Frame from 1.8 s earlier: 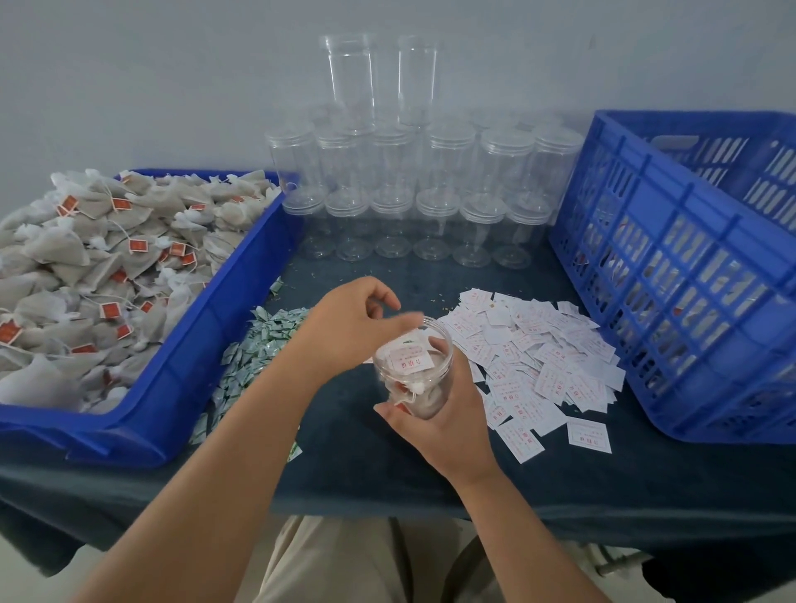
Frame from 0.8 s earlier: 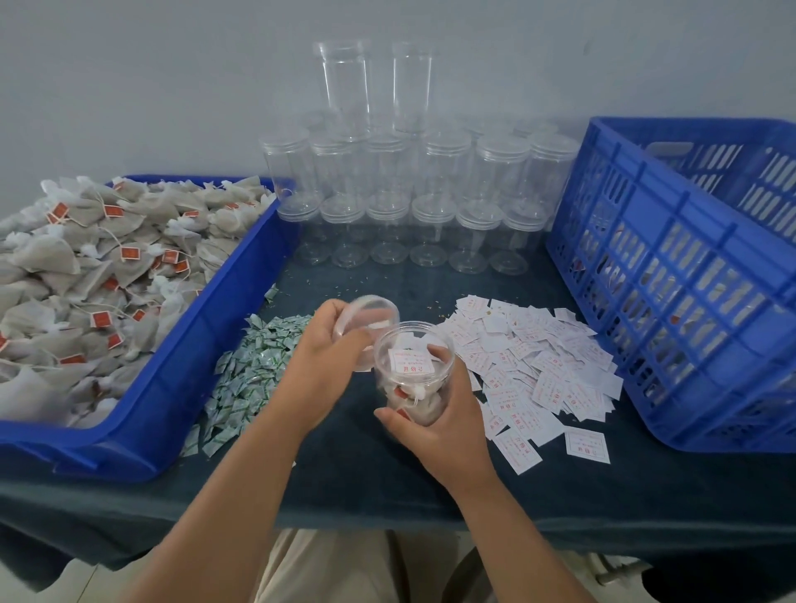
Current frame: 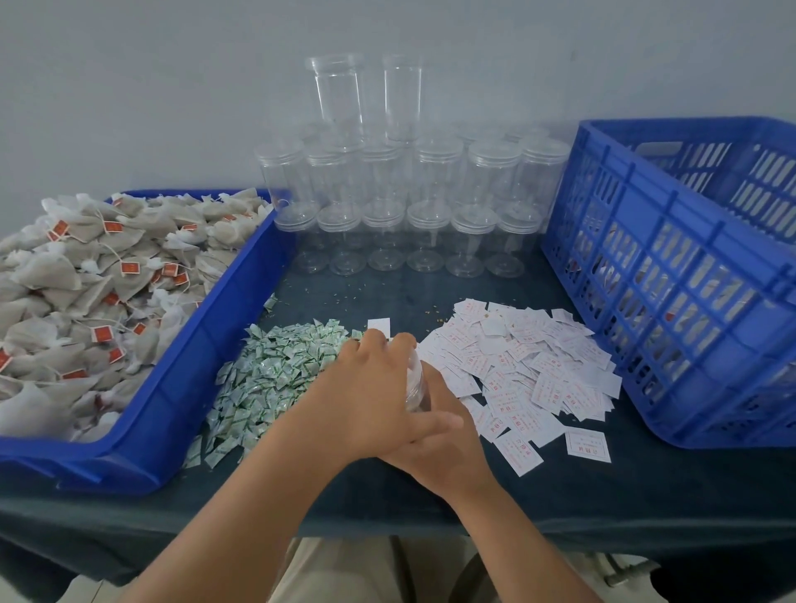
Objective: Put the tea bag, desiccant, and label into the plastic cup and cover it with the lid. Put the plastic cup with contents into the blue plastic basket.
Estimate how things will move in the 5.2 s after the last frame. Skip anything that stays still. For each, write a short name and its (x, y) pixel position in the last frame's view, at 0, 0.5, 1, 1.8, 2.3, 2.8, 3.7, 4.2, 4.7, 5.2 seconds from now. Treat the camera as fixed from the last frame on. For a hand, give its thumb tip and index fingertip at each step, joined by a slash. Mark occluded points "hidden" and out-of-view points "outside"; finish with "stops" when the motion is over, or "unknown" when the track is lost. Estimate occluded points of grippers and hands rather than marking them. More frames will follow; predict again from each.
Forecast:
clear plastic cup: (414, 392) (408, 423) (423, 383) (411, 400) (410, 387) (416, 385) outside outside outside outside
clear plastic lid: (405, 367) (407, 379) (417, 363) (401, 365) (403, 363) (412, 369) outside outside outside hidden
left hand: (461, 419)/(412, 351) (439, 377)/(455, 362) (462, 367)/(425, 334) (431, 370)/(404, 338) (396, 353)/(389, 326) (394, 350)/(408, 343) outside/(783, 106) outside/(767, 243) outside/(763, 241) outside
right hand: (364, 428)/(395, 371) (380, 419)/(403, 367) (371, 421)/(398, 368) (376, 430)/(403, 367) (383, 409)/(413, 352) (374, 413)/(430, 331) outside outside outside (783, 142)/outside

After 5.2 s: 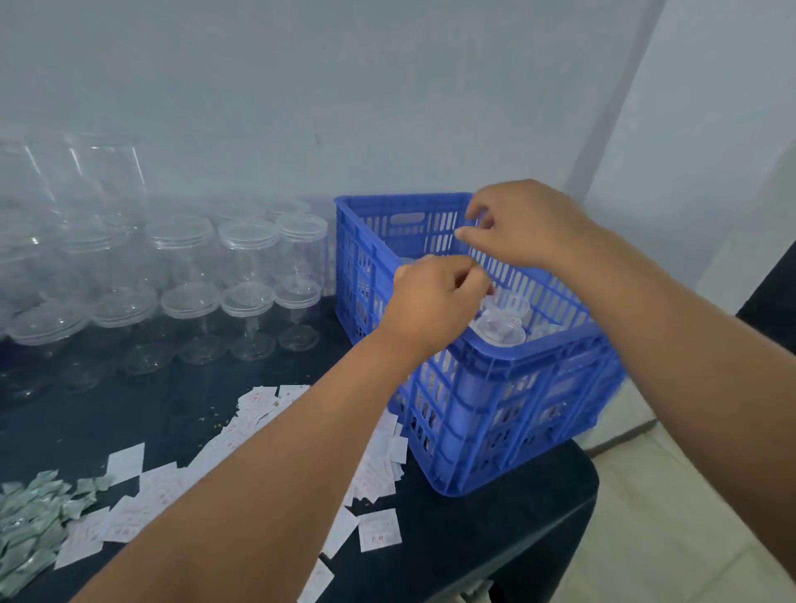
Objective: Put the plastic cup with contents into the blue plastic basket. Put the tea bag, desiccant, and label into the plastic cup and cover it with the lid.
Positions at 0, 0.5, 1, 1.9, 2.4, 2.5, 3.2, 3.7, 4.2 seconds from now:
clear plastic cup: (17, 189) (17, 189) (17, 189) (13, 192) (7, 393) (72, 505) (120, 598) (205, 501) (166, 530)
left hand: (471, 270)/(481, 302) (183, 526)/(155, 565) (103, 549)/(75, 596) (28, 152)/outside (20, 403)/outside (85, 525)/(3, 410) (92, 587)/(70, 540) outside (46, 569)/(41, 553)
right hand: (457, 228)/(469, 223) (234, 424)/(268, 458) (143, 537)/(186, 560) (144, 546)/(176, 570) (86, 589)/(139, 512) outside/(153, 476) outside/(65, 565) (100, 585)/(197, 474) outside/(149, 500)

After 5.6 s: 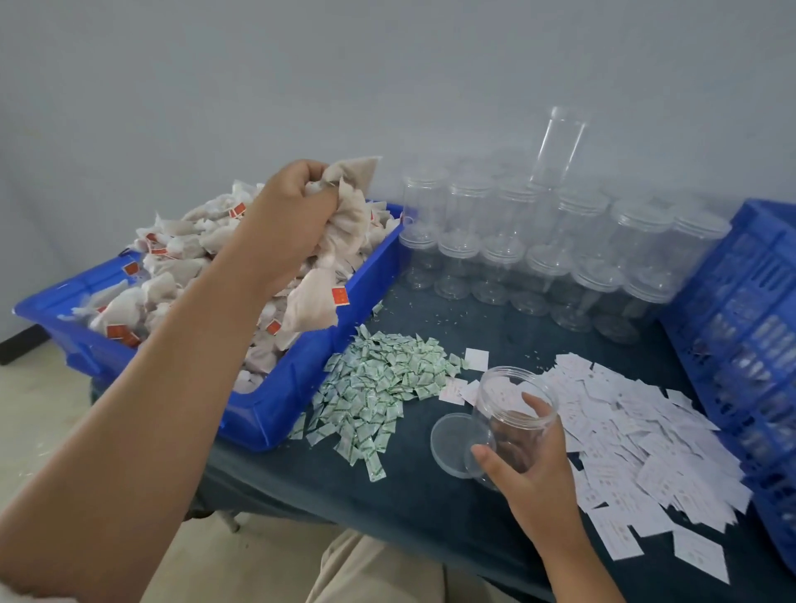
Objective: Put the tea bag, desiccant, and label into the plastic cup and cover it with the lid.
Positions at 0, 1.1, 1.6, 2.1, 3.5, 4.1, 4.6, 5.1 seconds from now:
bunch of tea bags: (330, 236) (538, 299) (503, 377) (518, 392) (514, 431) (508, 428) (506, 446) (504, 441)
tea bag with red tag: hidden hidden hidden hidden hidden (314, 264) (526, 417) (516, 409)
left hand: (339, 187)/(346, 184) (562, 264)/(549, 298) (534, 356)/(532, 358) (562, 355)/(533, 349) (385, 281)/(391, 285) (325, 277)/(299, 273) (523, 413)/(533, 414) (433, 400)/(419, 397)
right hand: (466, 451)/(512, 398) (469, 449)/(520, 391) (475, 446)/(527, 388) (473, 445)/(523, 392) (472, 451)/(523, 400) (467, 455)/(517, 399) stops

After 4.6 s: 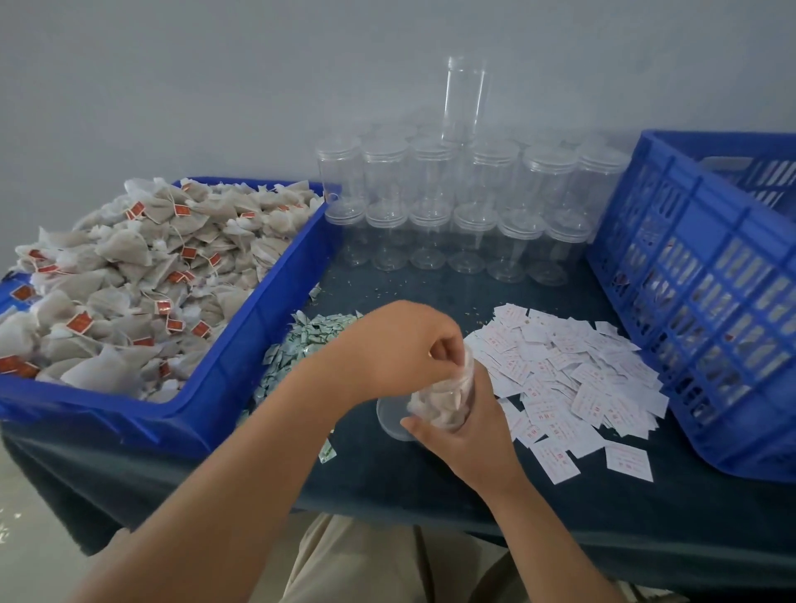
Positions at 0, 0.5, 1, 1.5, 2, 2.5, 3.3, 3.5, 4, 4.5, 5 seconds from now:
clear plastic cup: (444, 392) (438, 382) (438, 383) (442, 383) (488, 362) (470, 362) (459, 371) (460, 368) (464, 371) (439, 388) (456, 387)
clear plastic lid: (398, 414) (398, 414) (398, 414) (398, 414) (398, 414) (398, 414) (398, 414) (398, 414) (394, 389) (427, 350) (453, 368)
bunch of tea bags: (439, 402) (437, 397) (438, 397) (440, 397) (486, 376) (468, 373) (458, 386) (458, 384) (463, 388) (440, 401) (446, 403)
tea bag with red tag: (453, 370) (444, 365) (444, 366) (449, 367) (496, 351) (477, 348) (471, 359) (473, 358) (479, 359) (441, 364) (450, 361)
green desiccant packet: hidden hidden (330, 378) (431, 350) hidden hidden hidden hidden hidden hidden hidden
white paper label: (420, 323) (420, 323) (420, 323) (420, 323) (421, 325) (432, 292) (448, 345) (447, 355) (452, 358) (447, 358) (443, 358)
left hand: (449, 367)/(459, 366) (367, 372)/(353, 371) (341, 373)/(343, 360) (430, 341)/(439, 347) (420, 324)/(416, 310) (427, 279)/(436, 284) (461, 349)/(453, 325) (426, 302)/(412, 311) (399, 380)/(379, 390) (473, 371)/(458, 310) (500, 394)/(463, 340)
right hand: (401, 411)/(443, 352) (401, 417)/(445, 353) (402, 418)/(447, 354) (402, 413)/(449, 352) (444, 377)/(506, 343) (429, 382)/(489, 341) (418, 395)/(470, 348) (420, 393)/(475, 346) (424, 397)/(478, 347) (400, 416)/(439, 350) (412, 397)/(432, 356)

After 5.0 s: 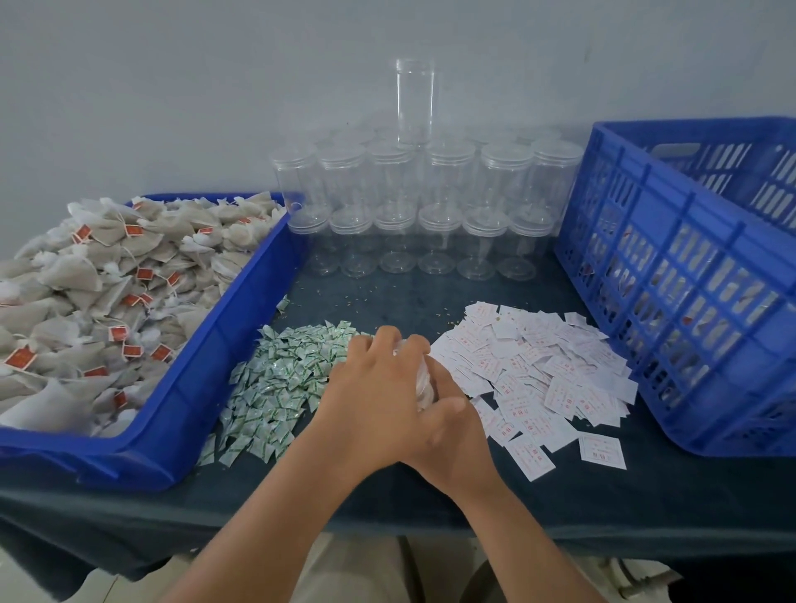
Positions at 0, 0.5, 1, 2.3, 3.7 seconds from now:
clear plastic cup: (423, 392) (416, 397) (429, 404) (425, 397) outside
clear plastic lid: (417, 373) (413, 362) (426, 371) (418, 360) outside
bunch of tea bags: (413, 409) (419, 410) hidden (428, 409) outside
left hand: (464, 396)/(426, 343) (441, 387)/(430, 307) (452, 376)/(452, 370) (453, 373)/(427, 322) outside
right hand: (378, 406)/(397, 362) (387, 410)/(414, 354) (380, 431)/(404, 373) (387, 420)/(421, 362) outside

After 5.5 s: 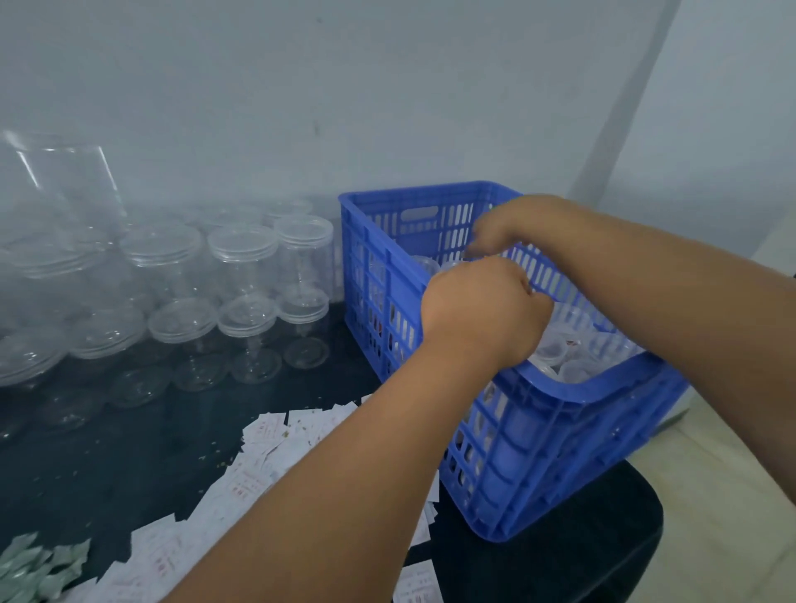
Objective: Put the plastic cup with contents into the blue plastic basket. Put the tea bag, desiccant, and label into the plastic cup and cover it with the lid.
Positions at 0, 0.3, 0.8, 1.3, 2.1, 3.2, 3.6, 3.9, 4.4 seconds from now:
clear plastic cup: (72, 190) (72, 190) (72, 190) (72, 190) (68, 171) outside outside outside outside
clear plastic lid: (56, 143) (56, 143) (56, 143) (56, 143) (43, 138) outside outside outside outside
left hand: (525, 292)/(509, 316) (529, 284)/(517, 307) (184, 526)/(170, 590) outside (95, 163)/outside outside outside outside outside
right hand: (470, 253)/(487, 247) (421, 186)/(434, 203) (252, 471)/(321, 507) outside outside outside outside outside outside/(102, 600)

